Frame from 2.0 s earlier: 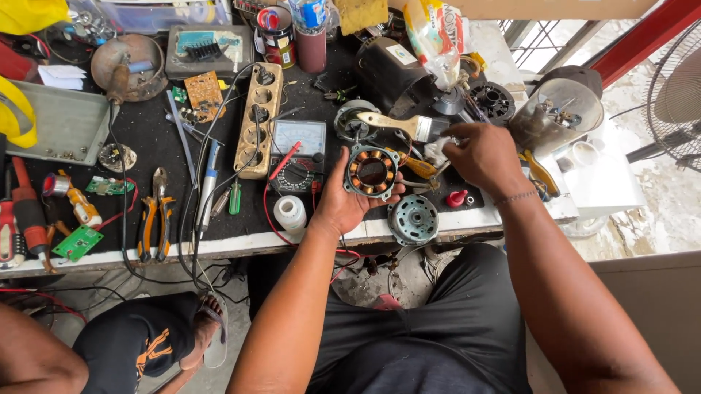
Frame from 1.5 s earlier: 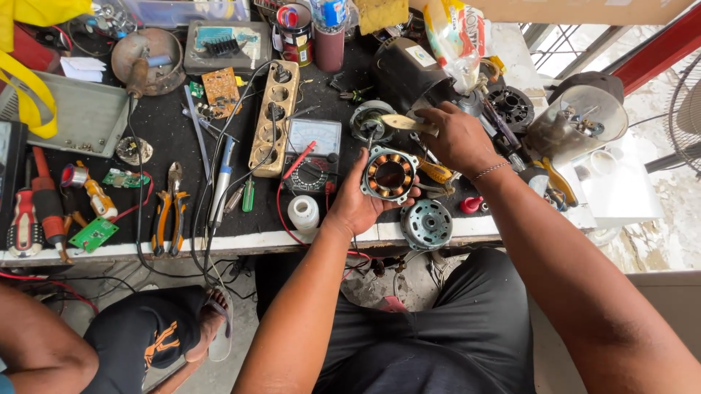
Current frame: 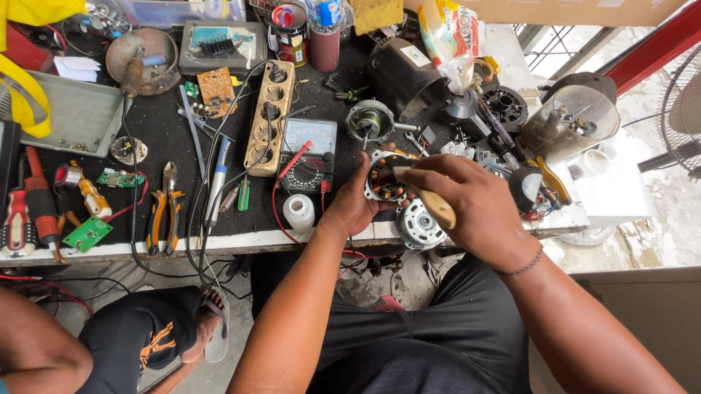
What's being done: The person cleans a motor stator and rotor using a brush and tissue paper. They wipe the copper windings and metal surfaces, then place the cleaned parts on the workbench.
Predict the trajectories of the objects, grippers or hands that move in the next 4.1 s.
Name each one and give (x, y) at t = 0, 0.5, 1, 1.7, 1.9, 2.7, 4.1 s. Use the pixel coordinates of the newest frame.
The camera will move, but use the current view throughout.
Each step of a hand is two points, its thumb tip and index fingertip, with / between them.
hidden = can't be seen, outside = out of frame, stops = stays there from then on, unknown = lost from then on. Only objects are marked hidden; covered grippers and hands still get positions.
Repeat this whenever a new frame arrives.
wooden-handled paintbrush: (422, 192) (417, 179) (462, 155) (463, 178) (496, 166) (461, 176) (473, 180)
right hand: (419, 188)/(405, 174) (404, 180)/(398, 171) (442, 170)/(444, 156) (443, 189)/(442, 177) (463, 171)/(467, 158) (433, 181)/(437, 171) (441, 183)/(445, 169)

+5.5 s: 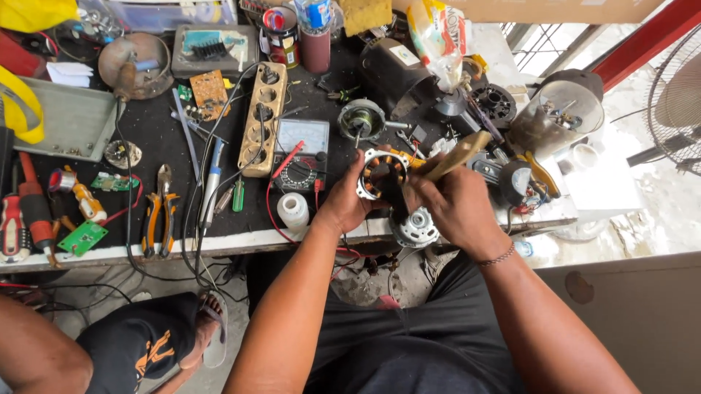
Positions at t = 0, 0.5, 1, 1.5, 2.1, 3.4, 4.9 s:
motor stator with copper windings: (382, 175) (378, 172) (392, 153) (398, 131) (394, 129) (386, 184) (383, 185)
wooden-handled paintbrush: (436, 172) (508, 175) (544, 168) (491, 186) (484, 151) (493, 163) (472, 169)
left hand: (362, 153)/(392, 150) (355, 148)/(389, 147) (376, 127)/(414, 153) (375, 106)/(418, 130) (376, 98)/(412, 128) (382, 210)/(397, 149) (384, 211)/(370, 149)
right hand: (426, 181)/(423, 181) (496, 166)/(478, 162) (524, 160)/(515, 154) (463, 181)/(471, 174) (483, 141)/(484, 132) (472, 159)/(475, 148) (453, 168)/(456, 159)

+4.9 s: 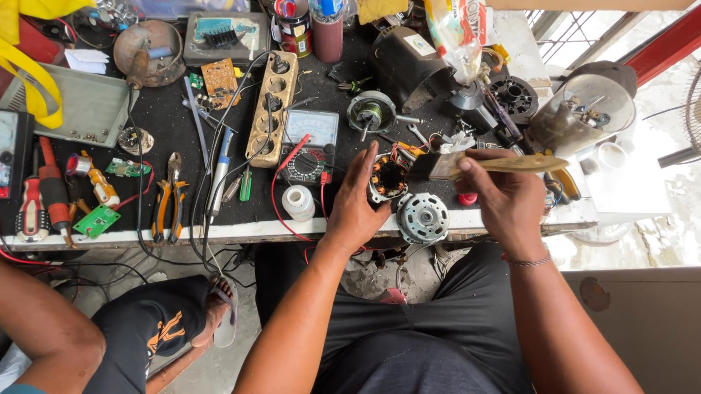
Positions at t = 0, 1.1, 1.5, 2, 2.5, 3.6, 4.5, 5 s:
wooden-handled paintbrush: (482, 164) (480, 167) (452, 162) (436, 165) (490, 158) (444, 185) (443, 150) (469, 146)
right hand: (462, 162)/(466, 152) (462, 154)/(455, 160) (432, 158)/(426, 164) (415, 165)/(412, 179) (471, 149)/(468, 154) (435, 176)/(435, 182) (431, 145)/(435, 147) (449, 141)/(445, 140)

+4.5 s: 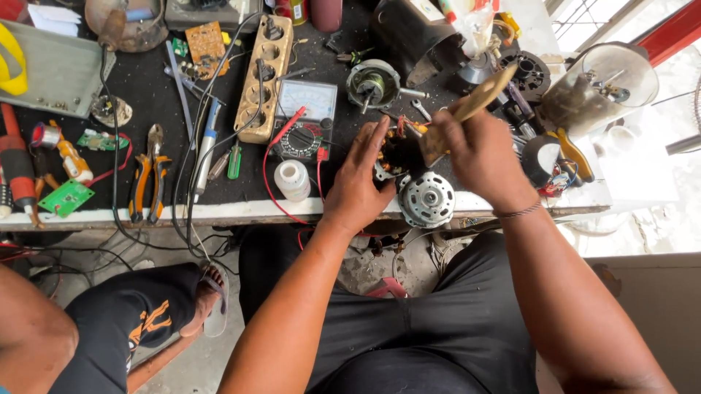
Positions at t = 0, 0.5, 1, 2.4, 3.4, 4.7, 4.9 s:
motor stator with copper windings: (394, 152) (395, 150) (395, 155) (384, 156) (381, 143) (390, 150) (391, 151)
wooden-handled paintbrush: (455, 118) (484, 113) (506, 117) (610, 168) (312, 42) (317, 60) (317, 60)
round perforated silver motor cover: (426, 199) (426, 199) (426, 199) (426, 199) (426, 199) (431, 196) (441, 191)
left hand: (391, 180)/(388, 115) (390, 179)/(384, 113) (391, 181)/(383, 115) (431, 232)/(423, 167) (420, 225)/(406, 167) (390, 182)/(397, 148) (390, 176)/(394, 145)
right hand: (442, 112)/(445, 116) (463, 106)/(457, 107) (487, 104)/(479, 106) (588, 159)/(590, 146) (309, 36)/(307, 28) (417, 221)/(448, 168) (424, 218)/(461, 167)

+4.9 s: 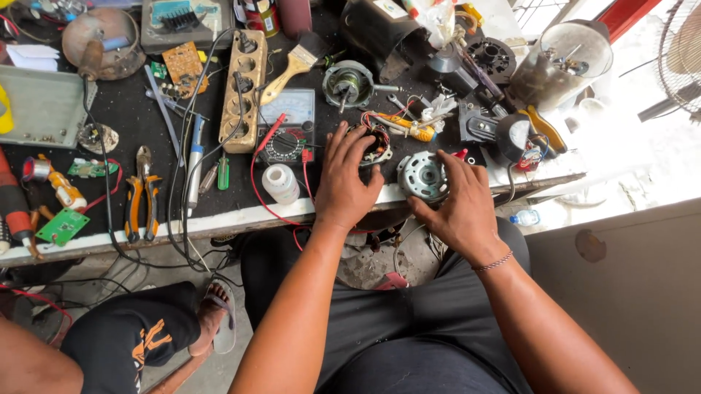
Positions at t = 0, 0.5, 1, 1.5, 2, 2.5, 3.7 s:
left hand: (374, 169)/(373, 138) (372, 169)/(373, 140) (364, 156)/(374, 118) (362, 206)/(429, 174) (387, 286)/(385, 280) (175, 194)/(175, 187) (208, 191)/(199, 183)
right hand: (411, 204)/(440, 152) (406, 200)/(433, 154) (453, 223)/(474, 181) (415, 333)/(390, 270) (578, 208)/(551, 235) (475, 254)/(461, 232) (460, 265)/(449, 249)

